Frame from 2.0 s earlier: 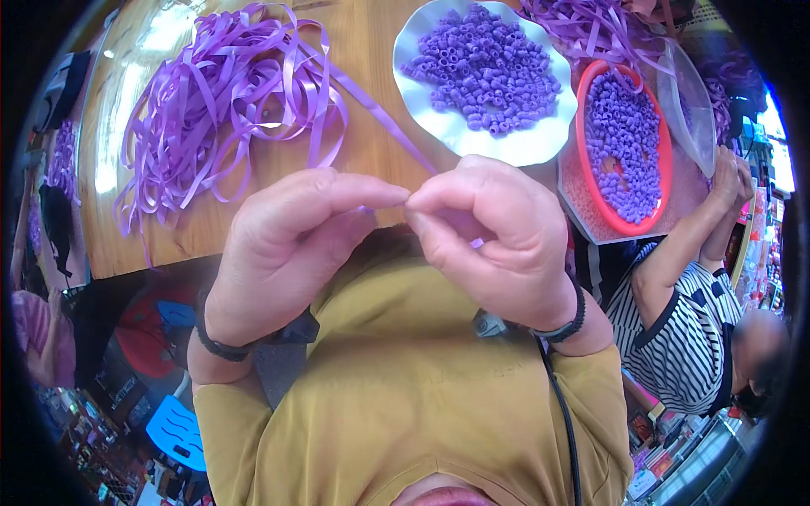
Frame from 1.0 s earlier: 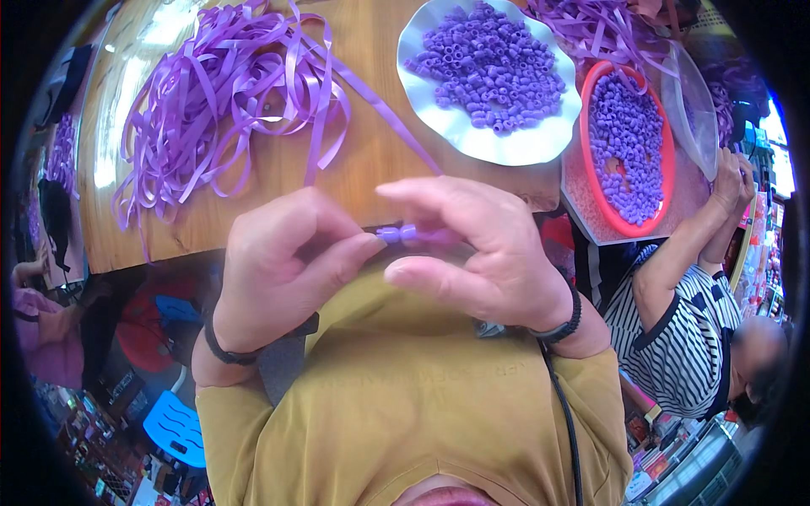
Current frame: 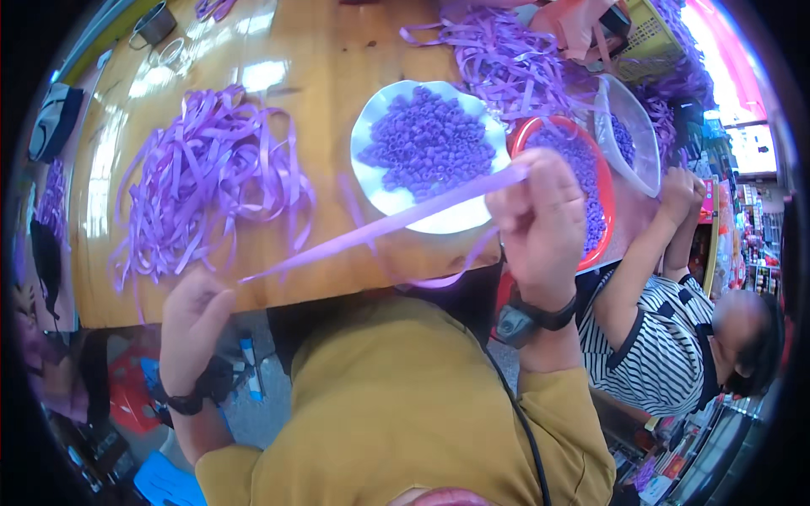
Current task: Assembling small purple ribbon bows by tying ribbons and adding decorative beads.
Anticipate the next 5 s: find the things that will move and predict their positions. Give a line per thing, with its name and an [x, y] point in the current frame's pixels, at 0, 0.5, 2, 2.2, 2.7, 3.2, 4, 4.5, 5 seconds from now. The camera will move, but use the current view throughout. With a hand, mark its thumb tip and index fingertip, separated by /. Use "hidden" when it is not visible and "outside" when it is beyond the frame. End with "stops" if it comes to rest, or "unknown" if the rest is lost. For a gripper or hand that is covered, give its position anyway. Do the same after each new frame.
purple satin ribbon: [399, 221] [397, 243] [363, 290] [362, 291] [388, 248] [490, 192] [525, 52] hidden hidden
purple satin ribbon: hidden hidden hidden hidden hidden hidden hidden [313, 203] [321, 243]
thin metal needle: [238, 282] [265, 304] [311, 321] [314, 322] hidden hidden hidden hidden hidden
purple bead: hidden hidden [357, 290] [352, 291] [376, 248] hidden hidden hidden hidden
left hand: [219, 289]/[214, 301] [256, 310]/[249, 315] [304, 327]/[298, 332] [310, 329]/[301, 332] [328, 316]/[330, 256] [341, 320]/[338, 327] [310, 314]/[316, 316] [277, 309]/[288, 310] [294, 302]/[301, 298]
right hand: [532, 169]/[504, 175] [582, 149]/[560, 165] [335, 327]/[337, 304] [334, 322]/[335, 300] [375, 264]/[354, 259] outside/[645, 2] [536, 10]/[529, 6] [339, 287]/[306, 252] [365, 298]/[347, 287]

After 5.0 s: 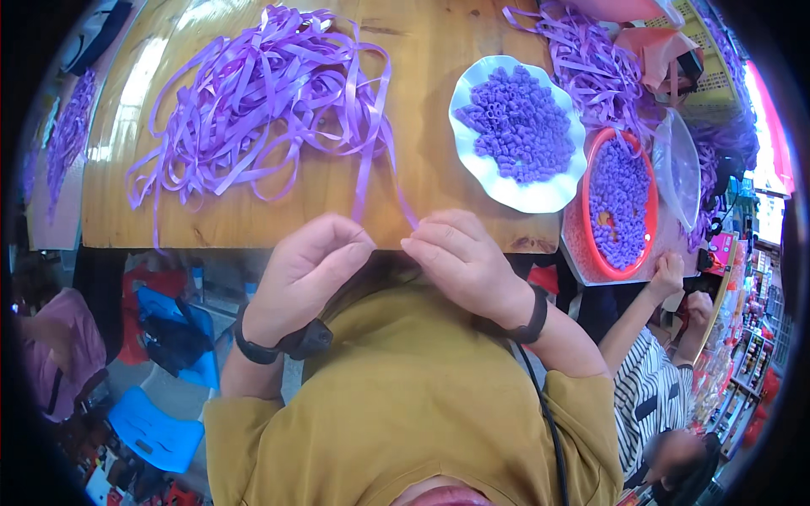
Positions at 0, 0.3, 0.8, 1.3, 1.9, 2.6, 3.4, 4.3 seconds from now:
purple satin ribbon: [399, 190] [416, 202] [451, 172] stops
purple bead: hidden hidden hidden hidden hidden hidden [551, 218] [538, 256]
left hand: [360, 246]/[366, 244] [388, 220]/[394, 178] [394, 167]/[404, 157] [496, 164]/[508, 160] [488, 165]/[499, 159] [499, 168]/[517, 163] [504, 218]/[556, 207] [514, 251]/[532, 248]
right hand: [425, 258]/[413, 242] [445, 271]/[437, 260] [524, 219]/[536, 201] [521, 188]/[534, 162] [517, 192]/[527, 168] [531, 192]/[546, 167] [545, 229]/[545, 212] [535, 261]/[539, 247]

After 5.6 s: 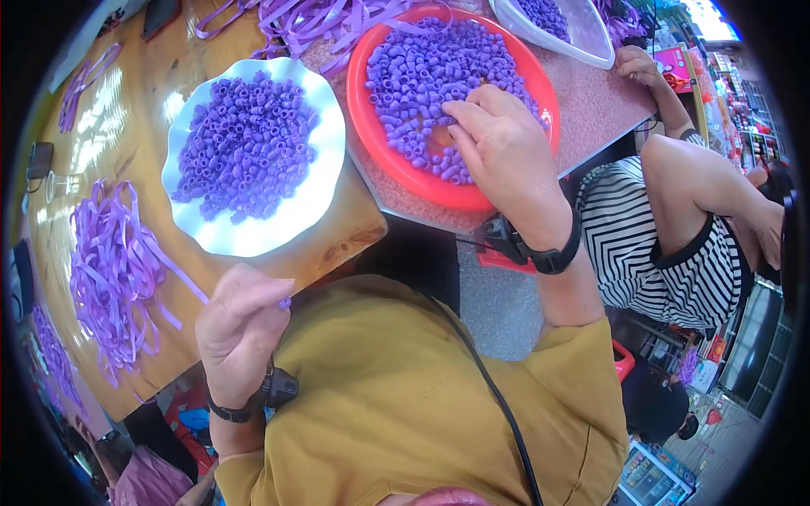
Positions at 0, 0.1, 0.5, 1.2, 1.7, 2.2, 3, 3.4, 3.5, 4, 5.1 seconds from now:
purple satin ribbon: [181, 275] [181, 275] [181, 275] [181, 275] [181, 275] [181, 275] [181, 275] [181, 275] [181, 275] [173, 297] [152, 353]
thin metal needle: hidden hidden [295, 304] [330, 296] [417, 230] [390, 242] [320, 286] hidden hidden hidden [196, 367]
purple bead: [285, 302] [284, 302] [286, 306] [322, 302] [406, 237] [382, 250] [328, 282] [256, 327] [243, 335] [199, 366] [195, 373]
small purple bead: hidden hidden hidden [463, 136] [437, 208] [403, 234] [338, 274] hidden hidden hidden hidden
left hand: [278, 313]/[288, 287] [278, 312]/[288, 287] [279, 316]/[288, 294] [309, 307]/[325, 285] [376, 251]/[409, 217] [355, 262]/[382, 229] [316, 294]/[327, 251] [270, 335]/[265, 310] [240, 343]/[237, 325] [199, 374]/[195, 356] [203, 378]/[183, 359]
right hand: [462, 128]/[456, 109] [460, 127]/[457, 113] [468, 125]/[467, 118] [466, 146]/[468, 128] [442, 218]/[443, 198] [415, 240]/[409, 229] [358, 281]/[349, 263] [292, 322]/[284, 305] [287, 317]/[268, 306] [252, 321]/[234, 322] [205, 364]/[195, 357]

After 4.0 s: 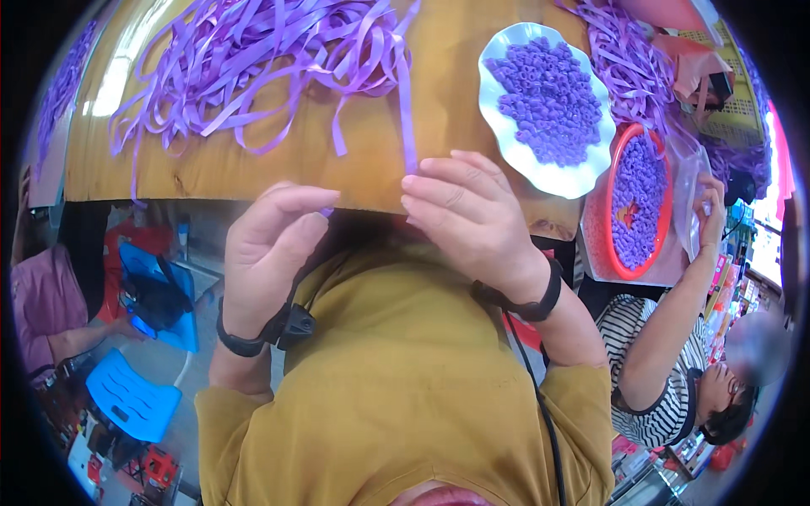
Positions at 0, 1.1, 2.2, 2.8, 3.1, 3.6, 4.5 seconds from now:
purple satin ribbon: [406, 120] [399, 143] [430, 131] [418, 151] [384, 148] [426, 139] [412, 220]
thin metal needle: hidden [386, 212] hidden hidden hidden hidden [313, 260]
purple bead: [325, 211] [369, 218] hidden [378, 207] [355, 212] [358, 224] hidden
left hand: [316, 220]/[330, 196] [359, 230]/[390, 190] [399, 208]/[417, 187] [382, 210]/[393, 192] [345, 230]/[354, 197] [343, 231]/[331, 227] [310, 278]/[289, 281]
right hand: [427, 216]/[416, 203] [401, 217]/[400, 201] [425, 197]/[418, 190] [414, 201]/[419, 200] [383, 214]/[375, 199] [393, 227]/[388, 205] [395, 247]/[396, 230]

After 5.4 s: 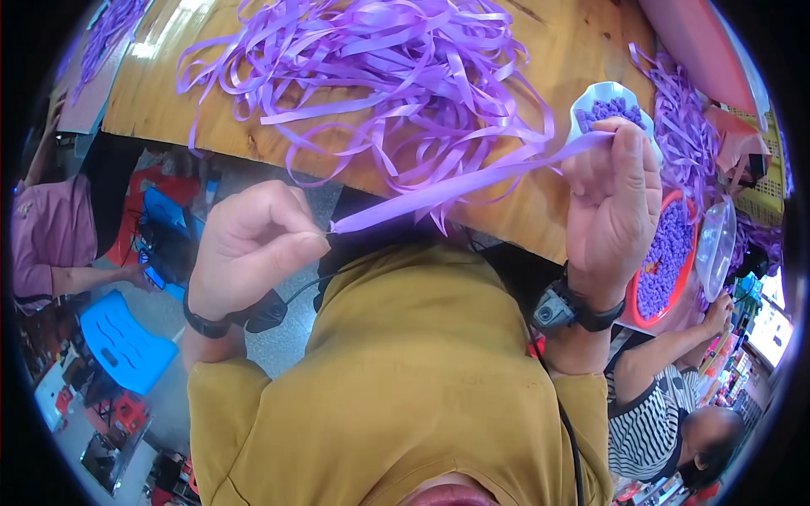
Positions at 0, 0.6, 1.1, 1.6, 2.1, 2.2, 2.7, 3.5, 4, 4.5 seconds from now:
purple satin ribbon: [468, 183] [563, 162] [629, 152] [689, 346] [624, 282] [628, 317] [657, 247] [738, 117] hidden hidden
thin metal needle: [327, 233] [435, 179] hidden hidden hidden [603, 332] hidden hidden hidden hidden
pile of purple ribbons: [380, 76] [380, 76] [362, 53] [347, 21] [308, 25] stops
left hand: [318, 248]/[308, 246] [438, 187]/[457, 130] [424, 19]/[415, 21] outside [613, 313]/[651, 239] [613, 352]/[633, 310] [510, 180]/[476, 214] [402, 198]/[396, 218] [438, 210]/[442, 213] [467, 236]/[472, 237]
right hand: [638, 135]/[599, 121] [645, 148]/[607, 137] [766, 290]/[760, 290] [755, 373]/[750, 359] [631, 316]/[625, 304] [616, 321]/[612, 308] [727, 274]/[709, 263] unknown

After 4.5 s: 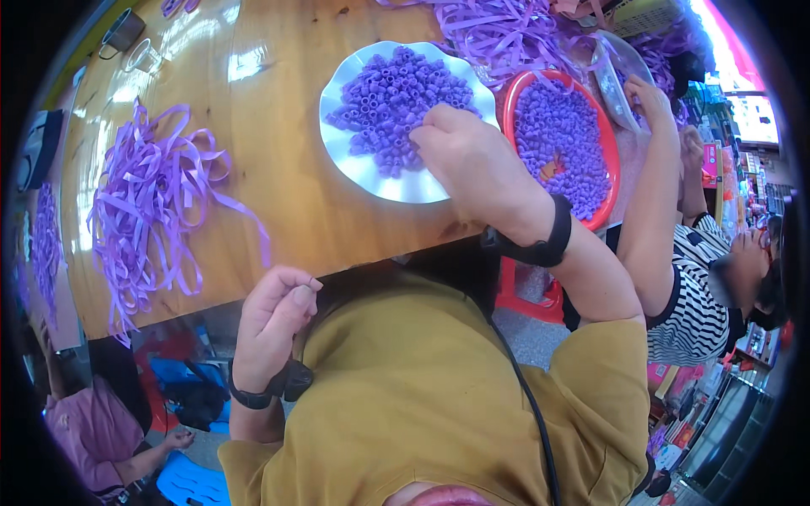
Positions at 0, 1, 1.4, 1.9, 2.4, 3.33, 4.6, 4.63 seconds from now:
thin metal needle: hidden [388, 251] [393, 252] [381, 253] [383, 260] [341, 250] hidden hidden
pile of purple ribbons: [152, 202] [152, 202] [152, 202] [152, 202] [152, 202] [152, 202] [198, 95] [198, 94]
purple bead: hidden [412, 224] [404, 233] [392, 241] [398, 243] hidden hidden hidden
left hand: [303, 289]/[315, 285] [360, 269]/[363, 249] [366, 267]/[370, 252] [364, 267]/[363, 248] [366, 265]/[368, 252] [334, 267]/[336, 248] [129, 149]/[129, 150] [125, 159]/[125, 160]
right hand: [434, 152]/[427, 142] [423, 226]/[408, 202] [416, 240]/[402, 209] [400, 257]/[396, 204] [402, 259]/[408, 209] [538, 198]/[542, 178] [557, 185]/[554, 175] [556, 187]/[553, 176]

